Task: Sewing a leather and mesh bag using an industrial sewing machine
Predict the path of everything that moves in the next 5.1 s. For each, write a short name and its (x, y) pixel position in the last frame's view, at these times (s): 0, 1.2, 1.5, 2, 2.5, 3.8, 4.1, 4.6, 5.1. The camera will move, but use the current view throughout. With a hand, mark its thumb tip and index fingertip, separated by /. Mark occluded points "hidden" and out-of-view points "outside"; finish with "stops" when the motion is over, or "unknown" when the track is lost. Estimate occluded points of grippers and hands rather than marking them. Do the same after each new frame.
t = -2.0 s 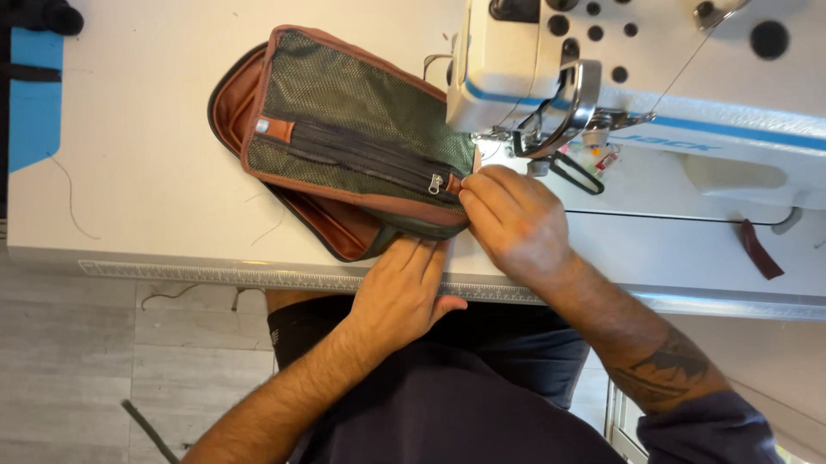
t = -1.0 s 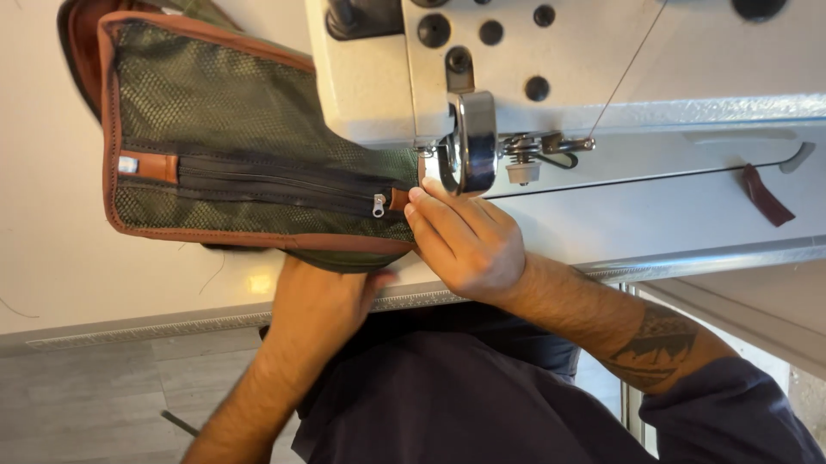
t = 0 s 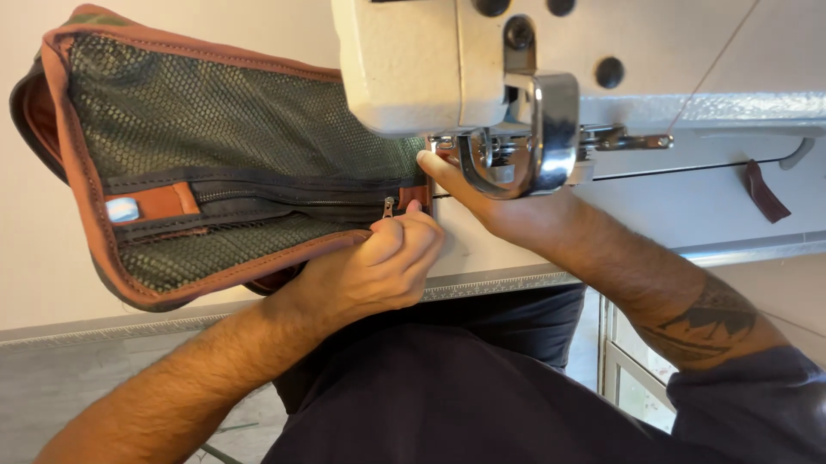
green mesh and brown leather bag: (239, 161) (220, 161) (220, 159) (214, 163) (221, 162) (244, 185) (236, 173) (228, 163) (229, 163)
left hand: (411, 212)/(413, 213) (436, 243)/(399, 180) (427, 244)/(384, 183) (423, 239)/(384, 172) (425, 228)/(392, 171) (432, 225)/(402, 174) (422, 221)/(401, 169) (420, 214)/(400, 159) (416, 210)/(395, 162)
right hand: (463, 148)/(461, 154) (420, 159)/(422, 164) (426, 152)/(410, 147) (401, 165)/(399, 153) (425, 165)/(404, 155) (452, 179)/(413, 147) (448, 174)/(409, 149) (441, 169)/(414, 150) (439, 171)/(414, 155)

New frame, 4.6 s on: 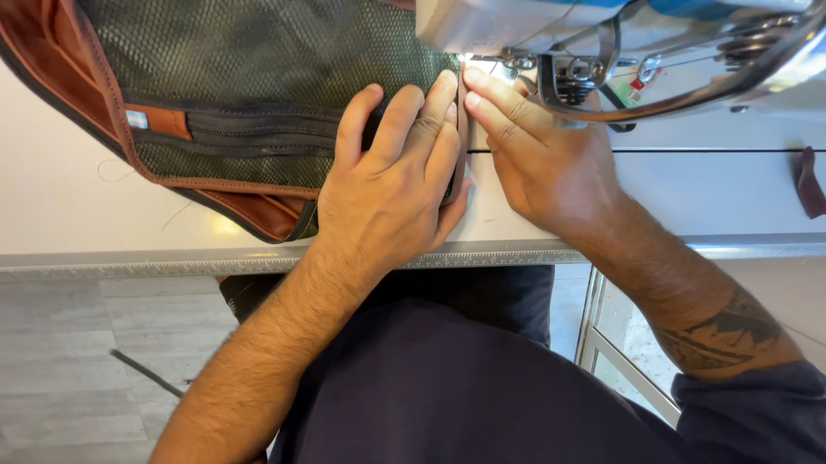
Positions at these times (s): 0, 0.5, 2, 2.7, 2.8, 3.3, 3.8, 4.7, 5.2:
green mesh and brown leather bag: (258, 88) (260, 88) (272, 60) (264, 80) (266, 73) (252, 66) (266, 81) (265, 98) (254, 85)
left hand: (469, 171)/(455, 106) (466, 166)/(447, 109) (484, 207)/(455, 162) (469, 185)/(476, 186) (471, 200)/(469, 190) (482, 166)/(460, 181) (480, 174)/(450, 165) (477, 169)/(452, 139) (471, 165)/(446, 145)
right hand: (494, 123)/(469, 98) (492, 125)/(470, 103) (523, 126)/(491, 109) (515, 135)/(490, 115) (517, 138)/(489, 114) (507, 136)/(482, 99) (501, 140)/(478, 96) (488, 140)/(463, 105) (485, 140)/(463, 102)

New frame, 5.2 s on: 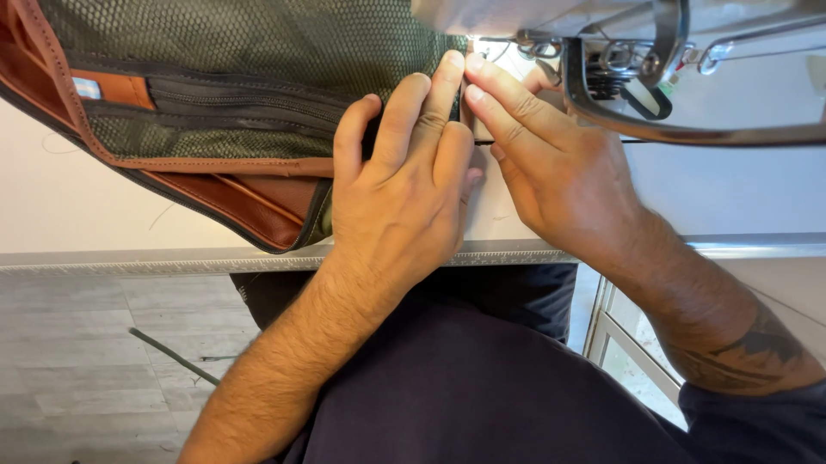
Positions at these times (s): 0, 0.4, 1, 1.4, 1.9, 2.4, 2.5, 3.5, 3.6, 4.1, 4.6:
green mesh and brown leather bag: (245, 75) (244, 81) (233, 90) (237, 90) (239, 94) (238, 93) (236, 99) (231, 86) (238, 82) (251, 92) (256, 89)
left hand: (478, 159)/(452, 138) (478, 155)/(451, 141) (489, 150)/(460, 130) (495, 146)/(463, 119) (495, 135)/(463, 128) (489, 170)/(456, 138) (472, 185)/(441, 158) (468, 164)/(454, 179) (462, 162)/(455, 176) (464, 144)/(456, 174) (460, 140)/(450, 171)
right hand: (494, 133)/(470, 91) (489, 129)/(471, 88) (496, 118)/(469, 74) (505, 118)/(468, 70) (511, 124)/(469, 77) (520, 112)/(497, 75) (512, 114)/(492, 84) (494, 118)/(474, 112) (499, 123)/(470, 110) (502, 126)/(471, 107) (509, 124)/(469, 102)

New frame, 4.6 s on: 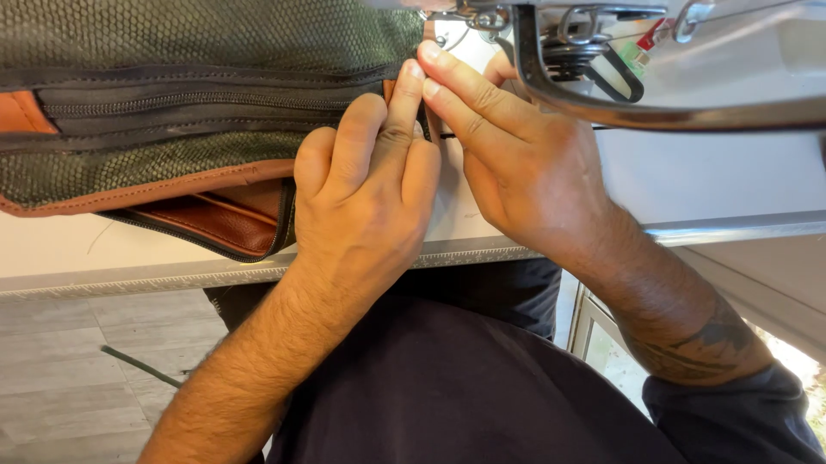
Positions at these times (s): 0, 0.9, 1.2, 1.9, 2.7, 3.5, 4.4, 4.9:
green mesh and brown leather bag: (187, 84) (143, 74) (125, 65) (72, 68) (130, 26) (140, 27) (127, 17) (138, 24)
left hand: (415, 131)/(410, 163) (409, 136)/(411, 159) (418, 145)/(418, 150) (396, 151)/(403, 167) (432, 158)/(432, 150) (433, 138)/(441, 124) (444, 141)/(447, 112) (443, 134)/(451, 96)
right hand: (467, 112)/(425, 90) (468, 107)/(418, 74) (472, 115)/(422, 72) (492, 108)/(454, 87) (466, 95)/(450, 96) (496, 59)/(468, 57) (493, 107)/(463, 89) (520, 117)/(466, 76)

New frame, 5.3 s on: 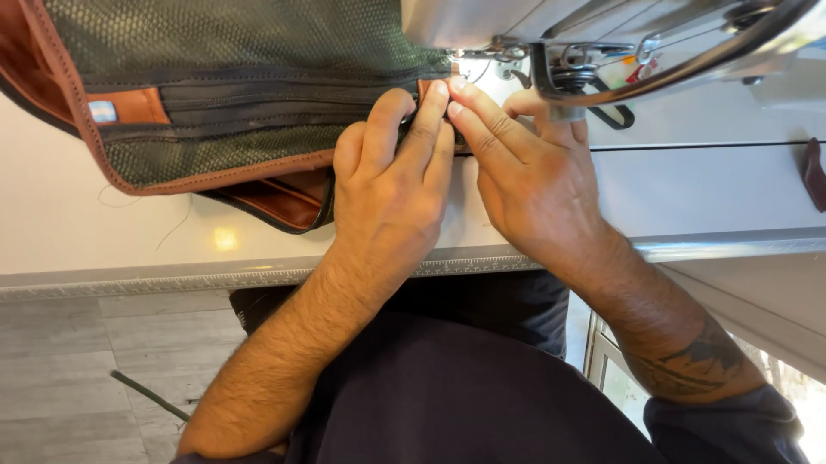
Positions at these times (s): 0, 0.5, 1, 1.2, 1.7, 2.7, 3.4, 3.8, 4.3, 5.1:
green mesh and brown leather bag: (245, 77) (241, 81) (245, 86) (248, 86) (249, 85) (250, 76) (248, 88) (246, 90) (255, 98) (258, 100)
left hand: (439, 138)/(444, 116) (436, 139)/(444, 111) (439, 138)/(443, 113) (440, 134)/(444, 116) (445, 131)/(445, 113) (440, 151)/(441, 136) (443, 139)/(442, 132) stops
right hand: (492, 137)/(451, 101) (496, 147)/(452, 99) (497, 152)/(456, 103) (497, 153)/(455, 103) (499, 155)/(458, 108) (486, 152)/(458, 132) (485, 155)/(457, 134) (489, 154)/(455, 132) (491, 162)/(458, 134) (505, 167)/(507, 126)

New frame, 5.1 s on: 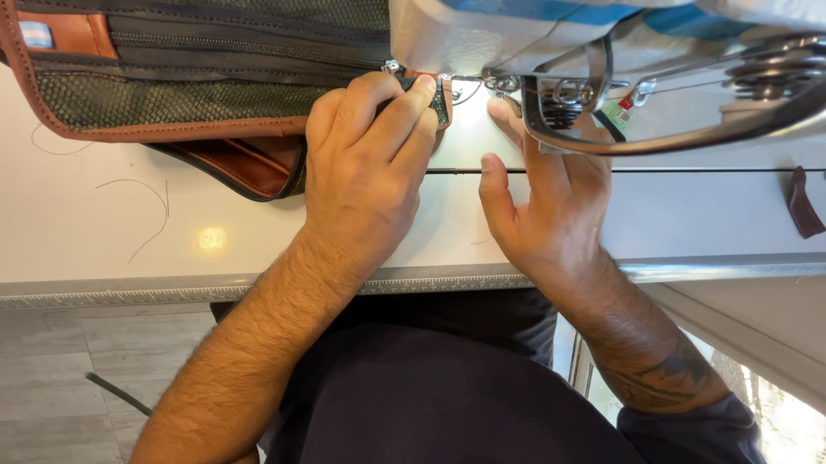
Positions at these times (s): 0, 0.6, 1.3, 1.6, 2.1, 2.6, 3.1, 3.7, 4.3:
right hand: (495, 150)/(499, 105) (492, 144)/(497, 96) (530, 146)/(583, 111) (521, 138)/(592, 88) (522, 139)/(593, 82) (523, 145)/(551, 114) (528, 146)/(618, 97) (479, 149)/(449, 117) (480, 151)/(448, 117)

